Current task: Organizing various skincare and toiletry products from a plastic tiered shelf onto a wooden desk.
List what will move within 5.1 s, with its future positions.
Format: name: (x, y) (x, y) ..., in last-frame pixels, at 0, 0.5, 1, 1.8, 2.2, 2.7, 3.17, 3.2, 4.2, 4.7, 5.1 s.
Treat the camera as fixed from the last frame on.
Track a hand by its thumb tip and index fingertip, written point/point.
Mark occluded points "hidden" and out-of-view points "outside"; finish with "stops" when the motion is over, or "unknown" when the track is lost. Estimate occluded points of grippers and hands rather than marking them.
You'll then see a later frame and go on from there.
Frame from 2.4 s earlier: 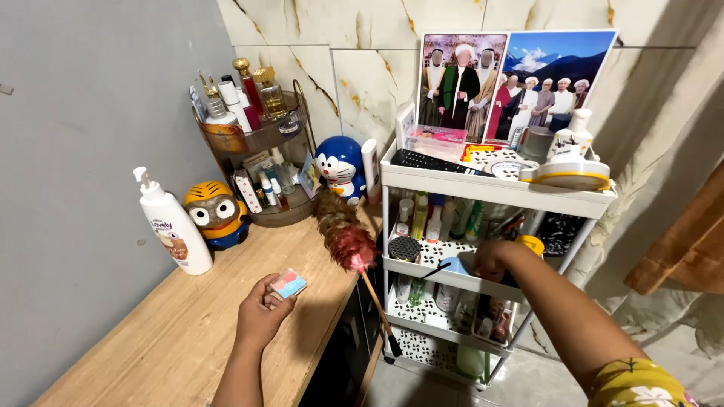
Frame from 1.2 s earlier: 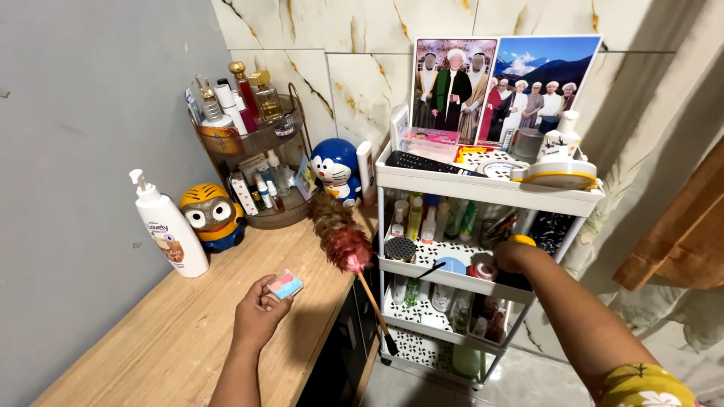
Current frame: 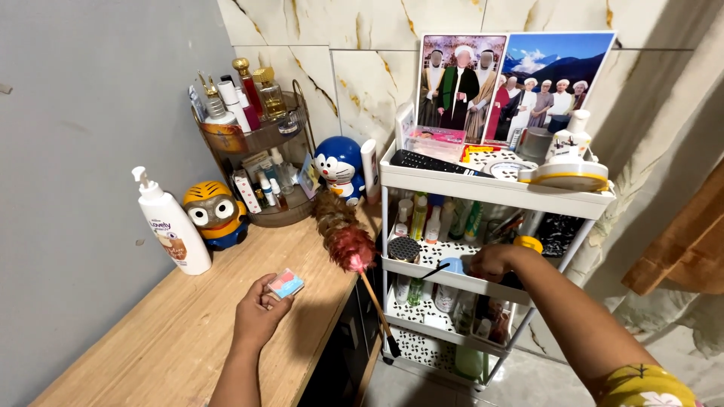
small pink and blue case: (286, 284) (287, 283) (287, 283) (286, 285) (285, 285) (283, 285) (282, 287) (282, 287) (307, 312) (476, 279) hidden
small red jar: hidden (479, 270) (481, 264) (484, 256) (488, 257) (488, 259) (489, 259) (490, 259) (511, 271) stops
left hand: (289, 298)/(277, 276) (290, 297)/(276, 275) (291, 297)/(277, 276) (288, 300)/(275, 279) (288, 300)/(274, 280) (286, 300)/(274, 279) (286, 302)/(272, 280) (286, 302)/(272, 280) (304, 332)/(298, 292) (291, 311)/(291, 294) (287, 310)/(291, 299)
right hand: (473, 269)/(473, 272) (491, 279)/(474, 268) (477, 278)/(471, 279) (485, 262)/(488, 257) (489, 263)/(494, 260) (487, 267)/(494, 262) (490, 267)/(488, 254) (491, 268)/(485, 253) (315, 303)/(319, 276) (486, 277)/(482, 266) (523, 279)/(532, 275)

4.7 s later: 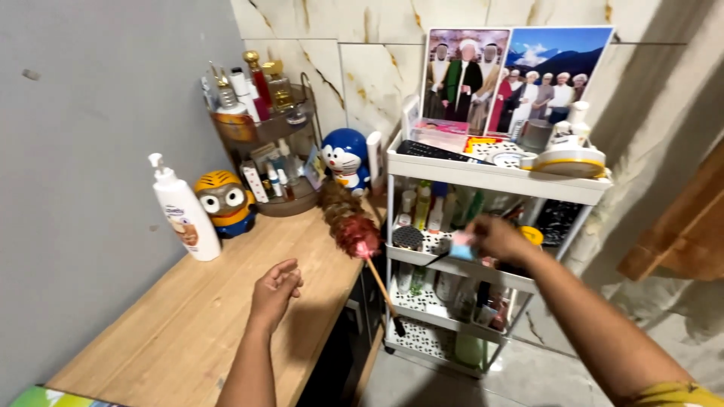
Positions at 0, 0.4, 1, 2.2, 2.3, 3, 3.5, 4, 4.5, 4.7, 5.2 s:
small pink and blue case: (462, 245) hidden hidden hidden hidden (527, 268) stops
thin black makeup brush: (437, 258) (437, 258) (437, 258) (437, 258) (437, 258) (437, 258) (437, 258) (439, 259) (439, 258) (434, 259) (455, 268)
right hand: (470, 243)/(467, 235) (504, 249)/(513, 246) (513, 265)/(499, 261) (488, 255)/(486, 255) (489, 255)/(486, 254) (465, 255)/(469, 250) (466, 255)/(462, 252) (464, 256)/(459, 253) (452, 256)/(449, 241) (447, 257)/(446, 252) (470, 264)/(462, 258)

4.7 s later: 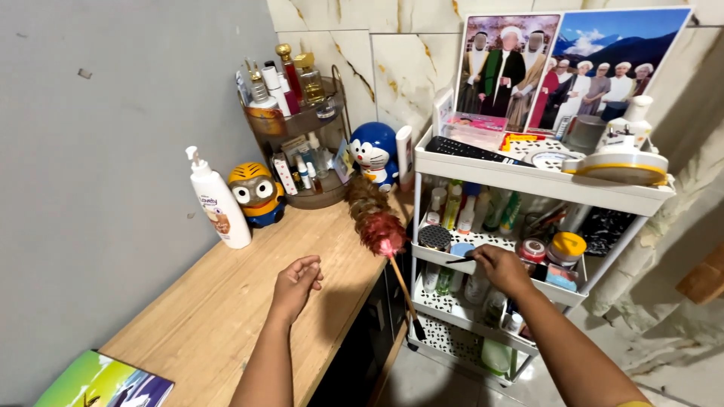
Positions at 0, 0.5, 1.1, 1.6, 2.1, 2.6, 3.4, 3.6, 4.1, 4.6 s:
feather duster: (381, 231) (381, 231) (378, 233) (283, 286) (216, 312) (280, 294) (232, 307) (241, 296) stops
thin black makeup brush: (460, 260) (482, 270) (488, 269) stops
left hand: (316, 266)/(320, 260) (317, 265)/(320, 259) (329, 278)/(312, 260) (222, 304)/(207, 293) (152, 378)/(107, 395) (151, 374)/(90, 391) (133, 389)/(95, 400) (133, 389)/(123, 396) (133, 389)/(122, 391) (161, 373)/(124, 381)
right hand: (474, 259)/(473, 254) (498, 267)/(490, 261) (394, 281)/(390, 259) (337, 312)/(322, 304) (276, 334)/(262, 322) (340, 307)/(328, 295) (288, 329)/(274, 318) (298, 320)/(286, 302) (293, 317)/(289, 305) (296, 316)/(293, 304)

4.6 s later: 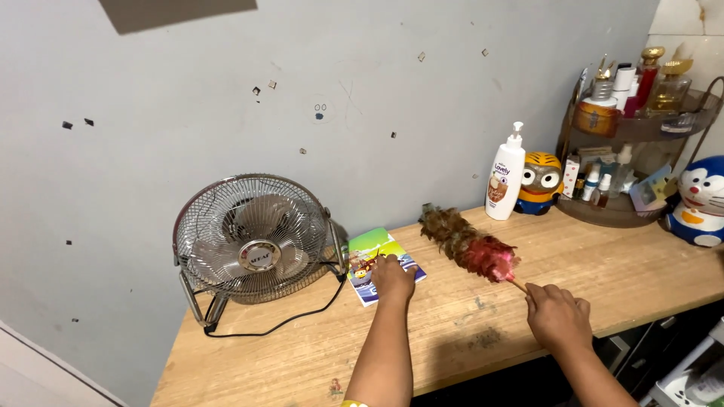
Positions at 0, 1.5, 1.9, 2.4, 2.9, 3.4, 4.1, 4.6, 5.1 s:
feather duster: (484, 256) (496, 271) (582, 278) (511, 296) (543, 279) (558, 288) (589, 284) (685, 295) (578, 268)
left hand: (414, 267)/(393, 257) (406, 261)/(409, 255) (413, 260)/(412, 259) (412, 257)/(412, 258) (415, 260)/(414, 259) (414, 255)/(413, 253) (477, 286)/(465, 263) (543, 297)/(525, 273) (550, 282)/(520, 252)
right hand: (530, 298)/(530, 287) (569, 320)/(544, 298) (643, 334)/(635, 322) (591, 338)/(577, 325) (619, 328)/(607, 317) (614, 366)/(598, 348) (662, 345)/(654, 337) outside (649, 304)/(645, 291)

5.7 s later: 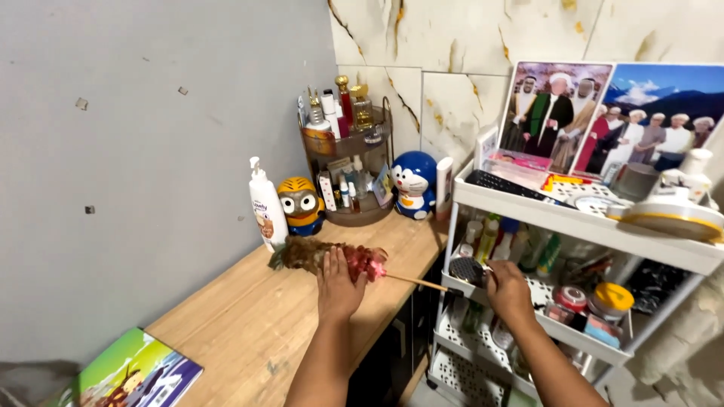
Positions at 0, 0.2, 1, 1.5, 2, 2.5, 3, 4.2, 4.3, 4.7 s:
feather duster: (355, 261) (357, 261) (353, 254) (355, 253) (363, 263) (350, 275) (363, 268) (364, 266) (370, 266) (373, 266)
white and pink lotion bottle: (443, 188) (443, 188) (445, 186) (460, 210) (478, 271) (337, 225) (314, 220) (330, 205) (330, 206) (336, 207)
left hand: (364, 276)/(336, 248) (360, 264)/(334, 247) (357, 258)/(333, 241) (354, 253)/(330, 237) (361, 259)/(347, 251) (329, 265)/(298, 244) (303, 262)/(276, 255) stops
right hand: (489, 274)/(487, 260) (475, 237)/(474, 227) (435, 186)/(450, 166) (464, 218)/(482, 205) (475, 279)/(493, 277) (340, 229)/(349, 220) (317, 244)/(322, 231) (329, 215)/(342, 204) (333, 218)/(341, 211) (335, 233)/(344, 219)

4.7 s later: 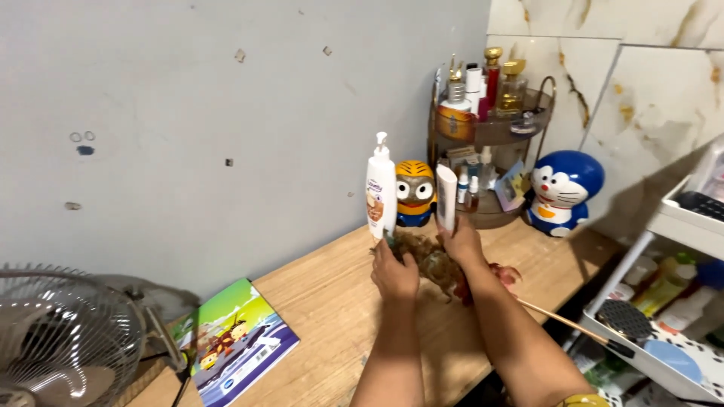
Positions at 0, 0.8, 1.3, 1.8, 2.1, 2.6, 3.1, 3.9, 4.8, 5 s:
feather duster: (481, 278) (466, 266) (471, 267) (472, 273) (478, 273) (483, 269) (478, 264) (424, 286) (378, 310) (378, 310)
small white cream tube: hidden hidden hidden hidden hidden hidden hidden (611, 373) (466, 274) (465, 277)
left hand: (405, 255)/(380, 238) (401, 253)/(378, 240) (406, 249)/(385, 238) (507, 297)/(488, 258) (526, 310)/(510, 266) (527, 301)/(522, 268) (522, 295)/(519, 269) (474, 289)/(458, 294) (432, 285)/(436, 264) (409, 281)/(393, 249)
right hand: (440, 228)/(453, 215) (426, 221)/(438, 218) (499, 273)/(508, 270) (579, 390)/(588, 379) outside (590, 394)/(601, 371) (590, 330)/(615, 330) (665, 378)/(673, 377) (461, 298)/(468, 281) (457, 305)/(465, 286)

